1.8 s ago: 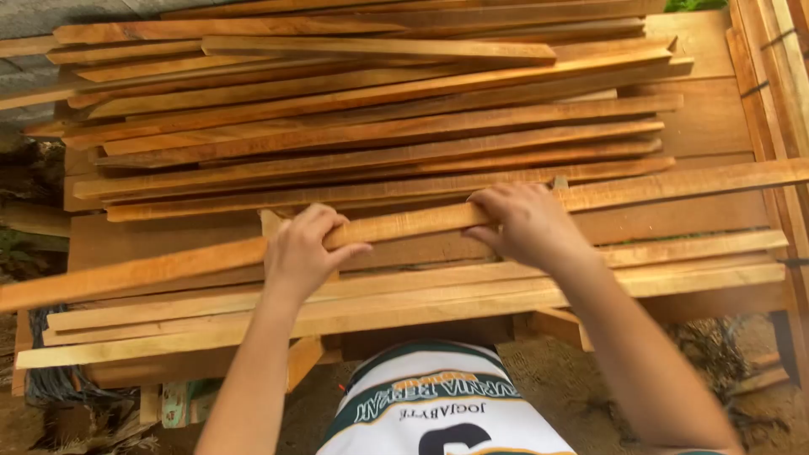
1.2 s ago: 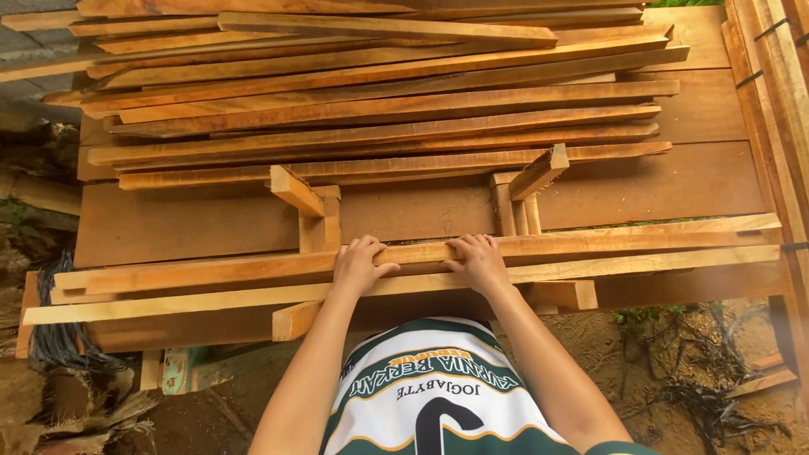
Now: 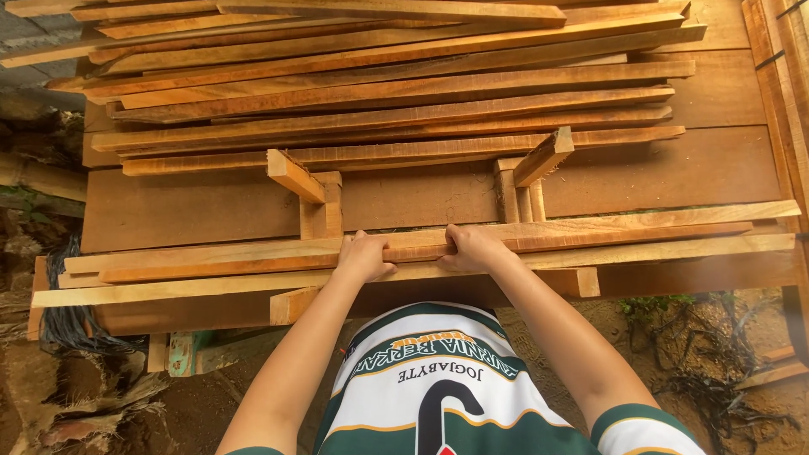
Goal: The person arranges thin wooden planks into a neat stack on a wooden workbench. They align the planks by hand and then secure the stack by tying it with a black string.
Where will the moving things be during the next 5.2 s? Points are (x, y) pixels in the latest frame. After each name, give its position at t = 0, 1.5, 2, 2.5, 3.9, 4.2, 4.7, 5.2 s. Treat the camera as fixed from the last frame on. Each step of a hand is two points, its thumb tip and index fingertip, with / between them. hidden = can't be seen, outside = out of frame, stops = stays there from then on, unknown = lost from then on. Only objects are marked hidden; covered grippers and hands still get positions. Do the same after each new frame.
left hand: (393, 268)/(386, 250) (404, 282)/(386, 235) (404, 282)/(387, 236) (404, 283)/(388, 236) (398, 286)/(390, 250) (399, 284)/(390, 248) (405, 281)/(393, 244) (403, 247)/(398, 230)
right hand: (443, 265)/(456, 248) (437, 261)/(439, 240) (439, 255)/(436, 236) (431, 260)/(432, 244) (416, 283)/(425, 246) (412, 280)/(425, 245) (416, 263)/(420, 242) (411, 234)/(416, 229)

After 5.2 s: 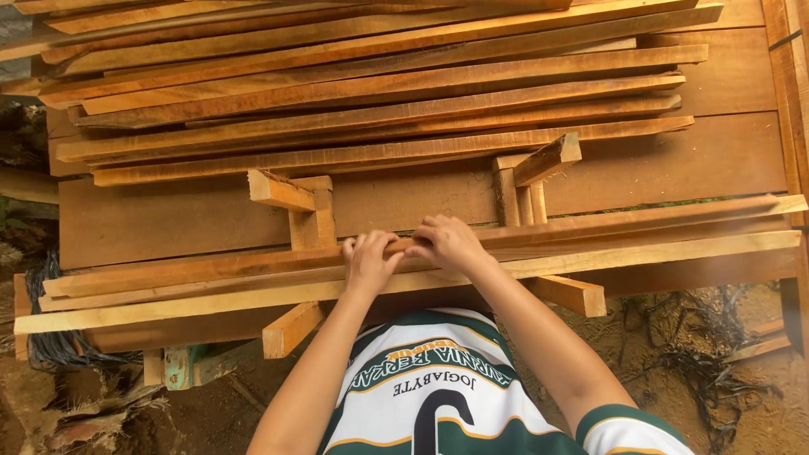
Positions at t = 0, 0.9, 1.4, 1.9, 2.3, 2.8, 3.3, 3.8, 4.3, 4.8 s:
golden-brown wooden plank: (415, 245) (420, 205) stops
thin reddish-orange wooden plank: (377, 47) (384, 41) (386, 50) (421, 206) (424, 242) (422, 254) (421, 257) stops
left hand: (403, 257)/(398, 240) (360, 59)/(335, 46) (351, 73)/(347, 44) (389, 235)/(386, 202) (397, 256)/(395, 235) (406, 278)/(392, 250) (415, 287)/(395, 249) (416, 284)/(397, 250) (411, 285)/(396, 241) (412, 285)/(397, 242)
right hand: (411, 247)/(416, 240) (415, 57)/(426, 19) (432, 72)/(430, 34) (464, 217)/(462, 184) (449, 251)/(449, 230) (451, 262)/(452, 245) (450, 259)/(453, 246) (448, 263)/(453, 247) (447, 270)/(455, 254) (444, 273)/(445, 250)

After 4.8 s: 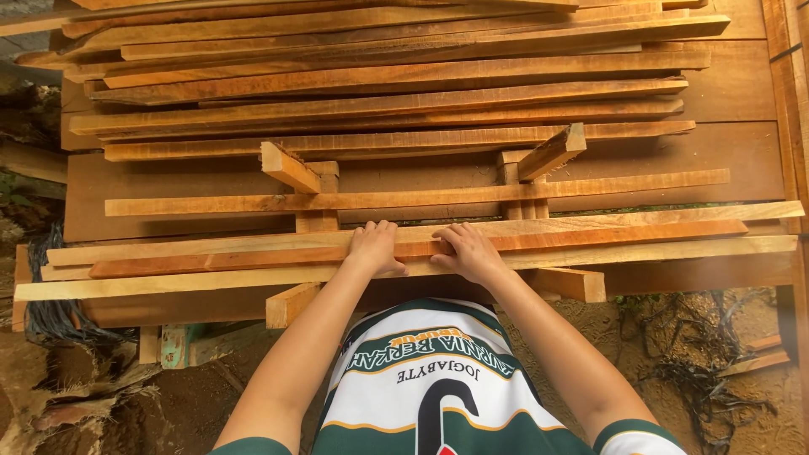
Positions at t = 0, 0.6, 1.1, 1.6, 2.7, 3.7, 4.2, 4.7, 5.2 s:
golden-brown wooden plank: (417, 197) (417, 197) (417, 197) (417, 197) (417, 197) (417, 197) (421, 198) (421, 226) (422, 226)
left hand: (405, 273)/(392, 232) (404, 272)/(391, 229) (411, 278)/(391, 223) (409, 273)/(392, 227) (409, 278)/(395, 234) (409, 282)/(397, 241) (416, 278)/(398, 240) (404, 245)/(388, 222) (415, 265)/(386, 217)
right hand: (437, 261)/(438, 240) (438, 255)/(439, 239) (434, 252)/(437, 238) (436, 261)/(444, 243) (426, 224)/(437, 207) (421, 221)/(432, 211) (424, 207)/(428, 190) (426, 231)/(433, 218) (415, 213)/(436, 224)

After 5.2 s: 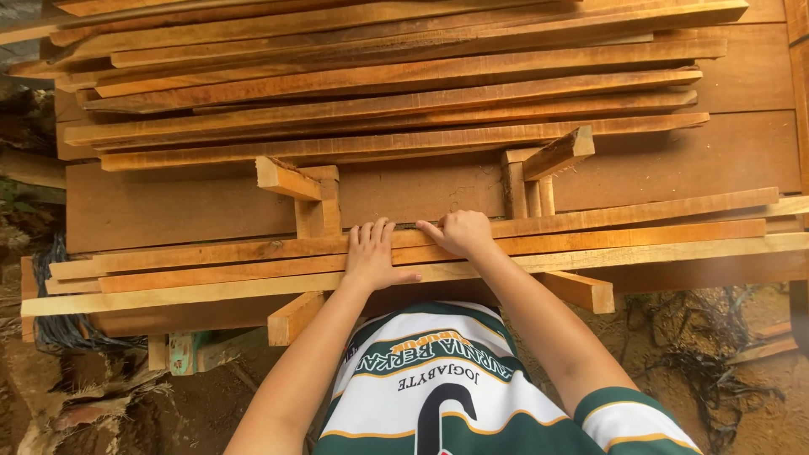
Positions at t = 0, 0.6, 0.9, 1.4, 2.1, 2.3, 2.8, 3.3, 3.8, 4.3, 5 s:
golden-brown wooden plank: (427, 236) (429, 234) (426, 232) (425, 231) (425, 232) (425, 232) (426, 227) (420, 221) (418, 224) (418, 223) (413, 233)
thin reddish-orange wooden plank: (427, 254) (427, 254) (427, 254) (427, 254) (427, 254) (427, 254) (427, 254) (421, 255) (416, 212) (432, 191) (417, 205)
left hand: (421, 277)/(390, 227) (408, 261)/(392, 235) (407, 257)/(393, 227) (403, 258)/(391, 226) (404, 259)/(391, 228) (407, 258)/(391, 228) (414, 266)/(395, 228) (414, 271)/(401, 252) (409, 220)/(403, 214) (418, 227)/(400, 219) (409, 239)/(402, 228)
right hand: (420, 225)/(441, 233) (424, 242)/(438, 227) (424, 239)/(426, 222) (424, 236)/(430, 218) (421, 243)/(432, 223) (421, 243)/(432, 224) (417, 226)/(430, 226) (423, 233)/(426, 217) (430, 221)/(433, 205) (424, 203)/(427, 190) (420, 213)/(428, 205)

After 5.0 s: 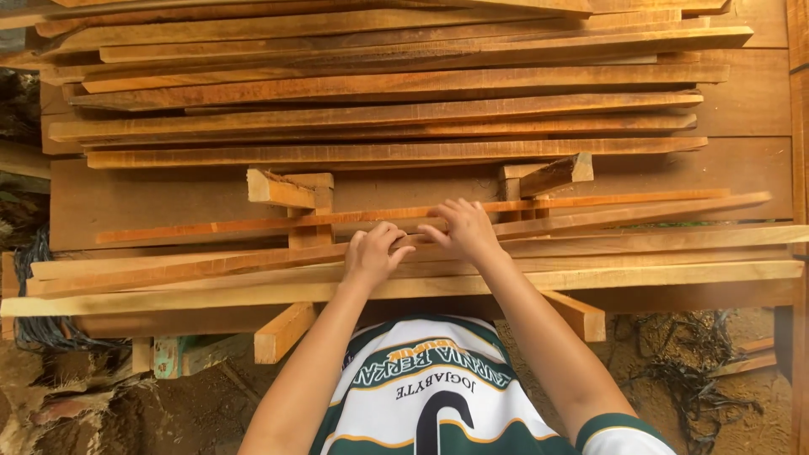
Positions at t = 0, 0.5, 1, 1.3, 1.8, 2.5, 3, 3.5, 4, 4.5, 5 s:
golden-brown wooden plank: (415, 245) (419, 258) (416, 265) (418, 263) (419, 273) (420, 266) (422, 269) (422, 265) (419, 243) (428, 249) (427, 245)
long pale yellow wooden plank: (410, 288) (410, 288) (410, 288) (410, 288) (410, 288) (410, 288) (410, 288) (415, 291) (409, 289) (417, 267) (427, 213)
left hand: (410, 250)/(404, 238) (419, 288)/(412, 256) (416, 294)/(404, 256) (416, 292)/(403, 257) (398, 284)/(388, 270) (406, 283)/(397, 261) (410, 291)/(395, 263) (401, 300)/(401, 273) (405, 300)/(404, 282) (409, 283)/(410, 256) (403, 259)/(398, 233)
right hand: (423, 226)/(431, 216) (432, 270)/(436, 248) (430, 277)/(433, 257) (430, 276)/(435, 255) (433, 286)/(439, 269) (422, 279)/(429, 262) (424, 280)/(430, 262) (421, 278)/(427, 258) (424, 255)/(430, 234) (429, 280)/(440, 252) (435, 225)/(431, 203)

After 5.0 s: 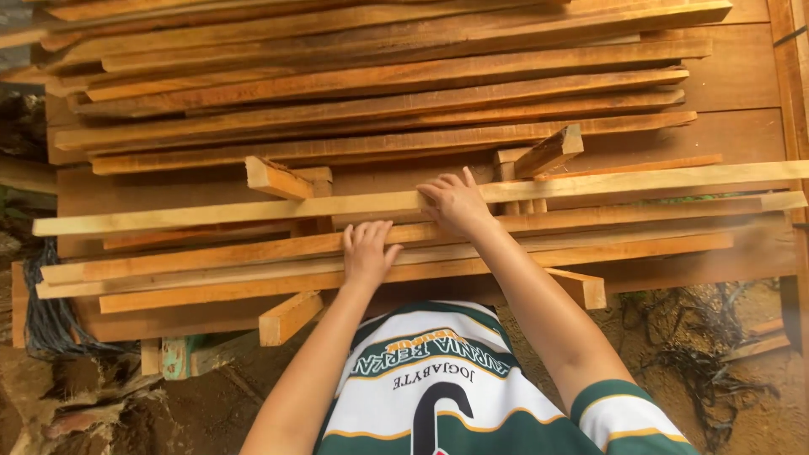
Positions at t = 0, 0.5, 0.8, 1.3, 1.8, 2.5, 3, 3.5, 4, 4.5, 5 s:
golden-brown wooden plank: (420, 233) (418, 256) (422, 274) (423, 273) (423, 274) (421, 278) (421, 274) (414, 252) (417, 242) stops
long pale yellow wooden plank: (417, 200) (413, 221) stops
left hand: (397, 249)/(391, 223) (394, 272)/(389, 250) (403, 288)/(398, 267) (396, 287)/(397, 264) (407, 280)/(399, 262) (405, 287)/(399, 271) (401, 289)/(402, 268) (395, 271)/(395, 251) (394, 256)/(391, 234) stops
right hand: (426, 212)/(421, 190) (445, 265)/(439, 244) (450, 283)/(444, 262) (449, 285)/(447, 262) (435, 253)/(453, 258) (432, 287)/(450, 273) (440, 286)/(438, 264) (439, 265)/(434, 246) (440, 250)/(438, 229) (434, 253)/(435, 228) (434, 255)/(435, 230)

